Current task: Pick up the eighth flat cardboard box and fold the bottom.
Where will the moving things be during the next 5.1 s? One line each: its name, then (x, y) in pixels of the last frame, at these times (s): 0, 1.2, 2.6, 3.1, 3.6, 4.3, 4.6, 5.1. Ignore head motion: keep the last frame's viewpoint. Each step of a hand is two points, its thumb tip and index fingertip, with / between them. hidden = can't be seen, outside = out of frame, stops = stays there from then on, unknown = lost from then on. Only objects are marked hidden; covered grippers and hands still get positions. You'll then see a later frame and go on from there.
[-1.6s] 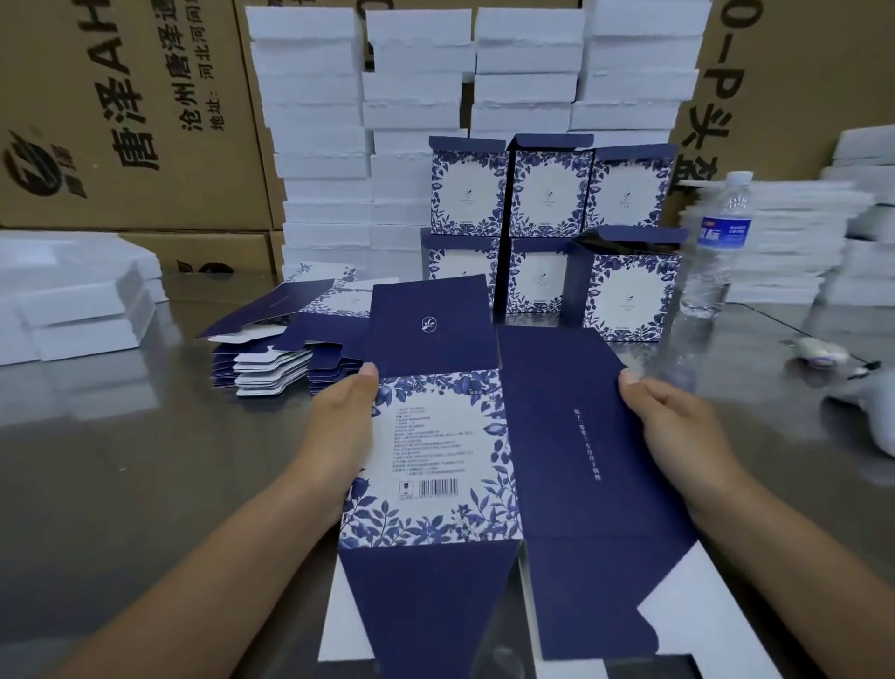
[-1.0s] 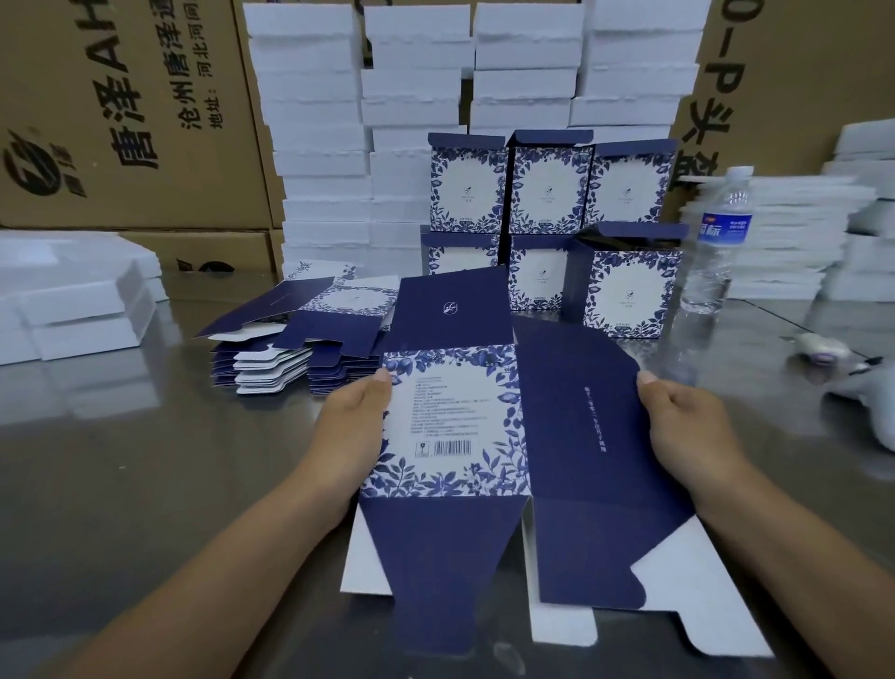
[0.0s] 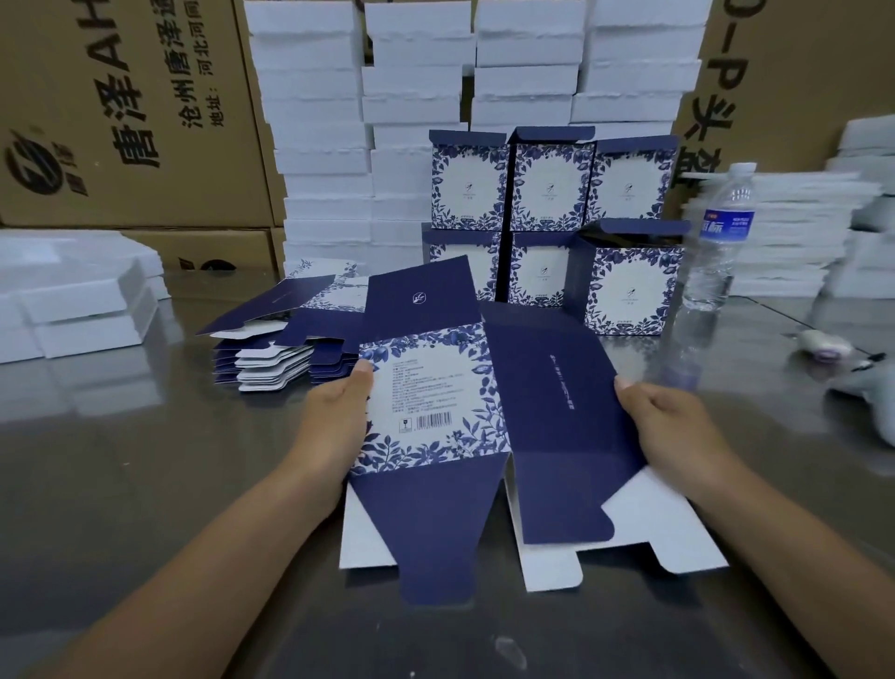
navy floral cardboard box: (501, 409) (491, 376) (519, 360) (504, 354) (492, 365) (497, 345) (505, 327) (538, 321)
left hand: (368, 354)/(387, 386) (367, 361)/(395, 388) (435, 366)/(458, 346) (474, 440)/(450, 361) (433, 368)/(422, 326) (436, 363)/(439, 354) (466, 369)/(468, 411) (499, 382)/(485, 434)
right hand: (612, 375)/(622, 420) (609, 371)/(600, 422) (564, 417)/(570, 350) (591, 383)/(563, 416) (589, 372)/(575, 413) (559, 380)/(564, 436) (562, 377)/(568, 427) (548, 382)/(577, 448)

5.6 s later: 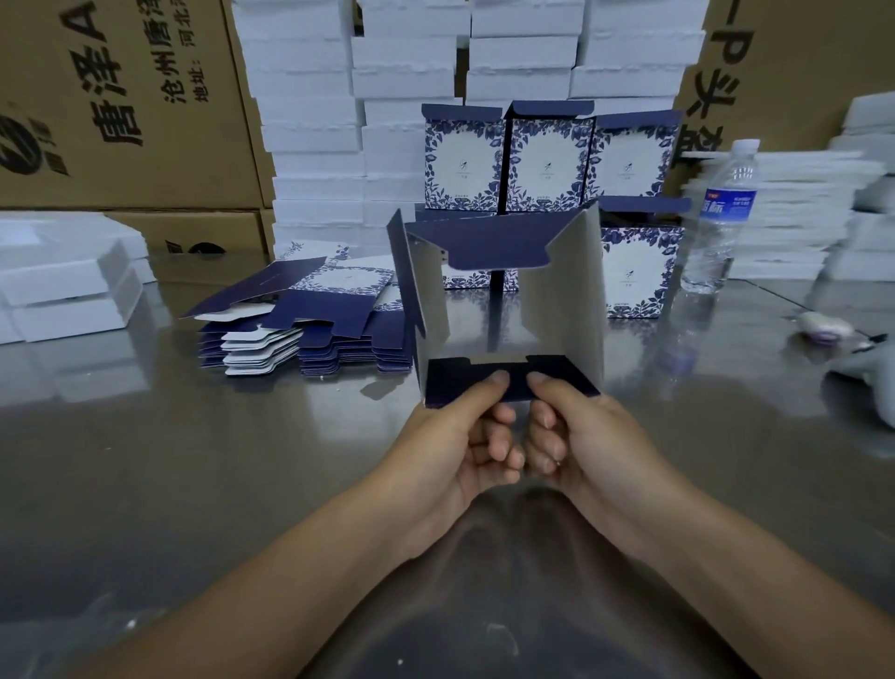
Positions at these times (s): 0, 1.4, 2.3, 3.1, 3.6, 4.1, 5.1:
navy floral cardboard box: (506, 305) (510, 317) (479, 352) (497, 364) stops
left hand: (515, 373)/(510, 423) (442, 353)/(412, 381) (456, 324)/(430, 305) (471, 328)/(450, 324) (465, 329)/(443, 318) (468, 327)/(445, 319) (437, 302)/(430, 319)
right hand: (523, 373)/(548, 436) (567, 375)/(591, 299) (552, 371)/(565, 365) (563, 346)/(597, 401) (537, 376)/(593, 428) (527, 408)/(571, 451) (530, 379)/(561, 316)

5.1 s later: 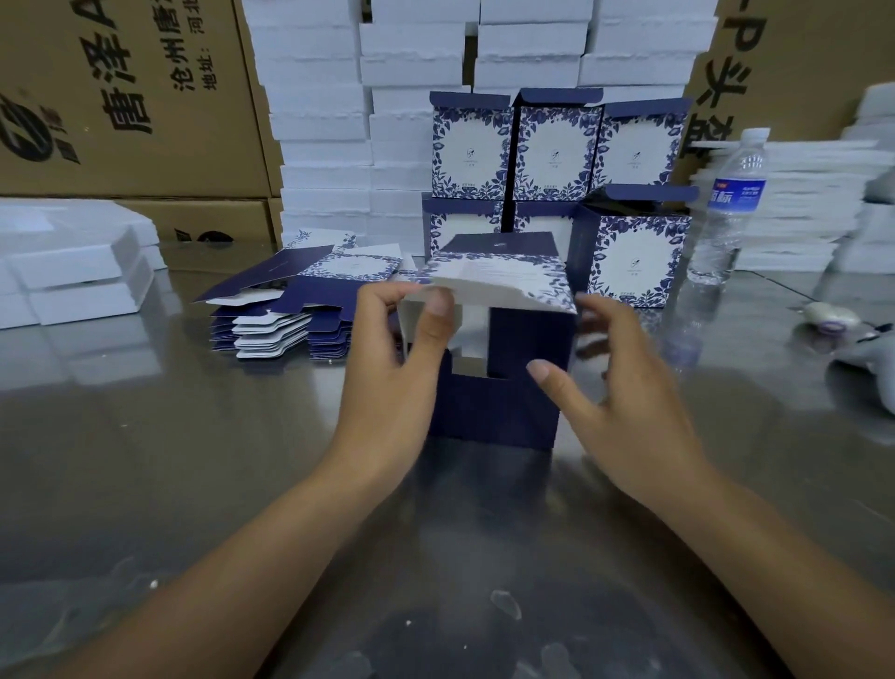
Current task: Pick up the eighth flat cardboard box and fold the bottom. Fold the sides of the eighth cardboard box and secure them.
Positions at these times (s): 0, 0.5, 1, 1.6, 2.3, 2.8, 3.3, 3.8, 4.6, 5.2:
navy floral cardboard box: (498, 344) (552, 359) (537, 361) (535, 358) (537, 355) (536, 354) (535, 353) (538, 354) (547, 357) (522, 376)
left hand: (446, 281)/(438, 300) (497, 338)/(481, 270) (478, 333)/(433, 374) (466, 324)/(428, 373) (483, 372)/(441, 408) (480, 399)/(443, 426) (477, 415)/(437, 430) (471, 432)/(437, 437) (514, 417)/(443, 418) (512, 332)/(513, 328)
right hand: (535, 359)/(566, 300) (613, 294)/(618, 316) (602, 310)/(582, 315) (605, 309)/(574, 305) (600, 309)/(571, 299) (599, 310)/(570, 300) (587, 312)/(566, 301) (596, 306)/(573, 299) (561, 336)/(571, 299) (526, 343)/(537, 328)

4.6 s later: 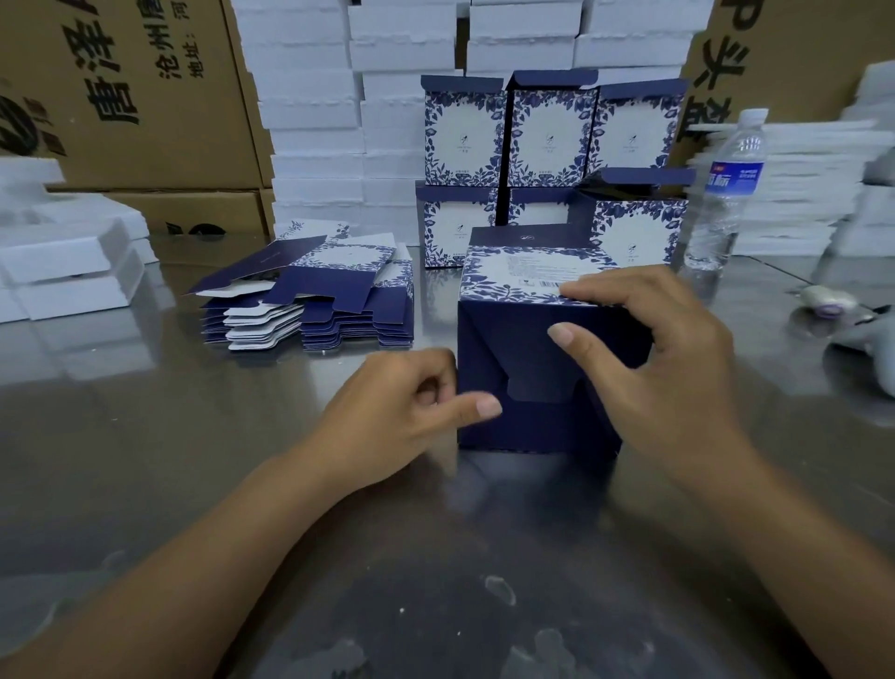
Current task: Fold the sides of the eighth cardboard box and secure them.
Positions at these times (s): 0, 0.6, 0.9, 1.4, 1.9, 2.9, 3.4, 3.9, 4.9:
navy floral cardboard box: (540, 342) (514, 361) (512, 360) (509, 358) (510, 353) (506, 346) (502, 338) (512, 348) (454, 330)
left hand: (507, 403)/(436, 406) (503, 315)/(505, 313) (504, 312)/(507, 314) (489, 309)/(478, 322) (461, 301)/(457, 310) (439, 284)/(460, 284) (473, 339)/(428, 256) (482, 346)/(438, 253) (356, 276)/(400, 266)
right hand: (554, 321)/(564, 282) (518, 327)/(528, 311) (526, 323)/(524, 313) (541, 316)/(539, 299) (571, 305)/(556, 278) (622, 279)/(577, 282) (529, 366)/(564, 278) (544, 341)/(579, 277) (544, 335)/(547, 306)

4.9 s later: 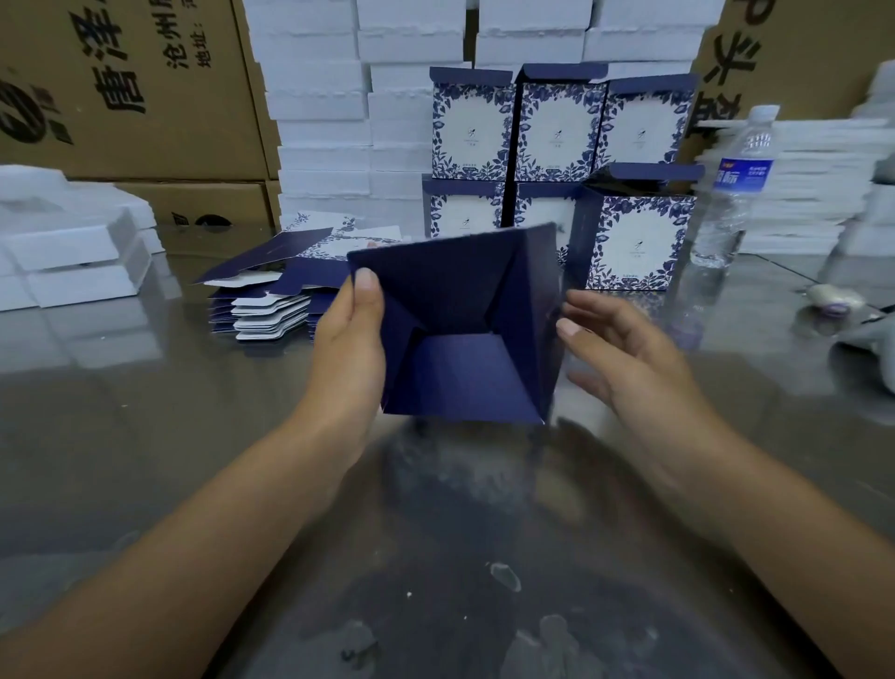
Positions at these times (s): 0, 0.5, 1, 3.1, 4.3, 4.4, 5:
navy floral cardboard box: (461, 322) (470, 278) (558, 224) (498, 221) (501, 318) (503, 318) (507, 323)
left hand: (366, 266)/(409, 257) (365, 287)/(406, 284) (355, 261)/(357, 255) (502, 383)/(428, 193) (467, 275)/(466, 315) (462, 275)/(468, 312) (429, 263)/(445, 291)
right hand: (551, 328)/(554, 300) (586, 307)/(574, 321) (596, 277)/(627, 271) (493, 197)/(474, 210) (509, 287)/(513, 325) (519, 278)/(522, 326) (537, 280)/(553, 338)

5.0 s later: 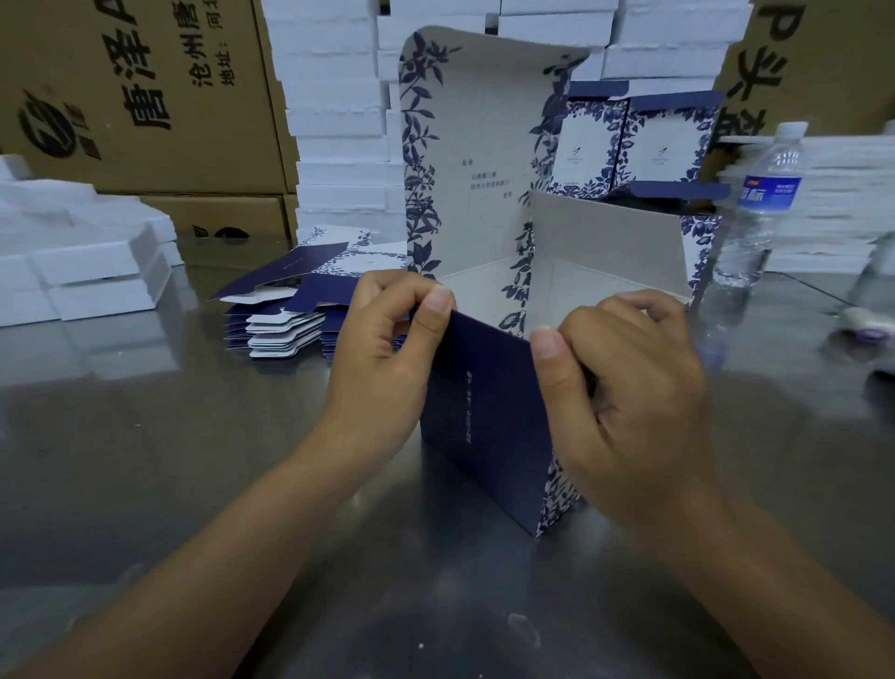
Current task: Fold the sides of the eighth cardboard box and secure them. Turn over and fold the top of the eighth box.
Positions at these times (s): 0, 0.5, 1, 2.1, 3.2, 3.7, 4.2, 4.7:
navy floral cardboard box: (529, 357) (530, 366) (512, 366) (519, 373) (542, 387) (560, 410) (560, 415) (553, 419)
left hand: (447, 291)/(463, 320) (421, 279)/(440, 305) (410, 263)/(441, 259) (418, 291)/(449, 268) (473, 301)/(478, 280) (466, 283)/(477, 282) (459, 315)/(495, 288) (468, 287)/(470, 236)
right hand: (561, 315)/(578, 377) (572, 312)/(575, 391) (698, 255)/(698, 255) (581, 308)/(591, 364) (608, 304)/(625, 352) (618, 301)/(610, 316) (629, 294)/(647, 309) (647, 296)/(631, 313)

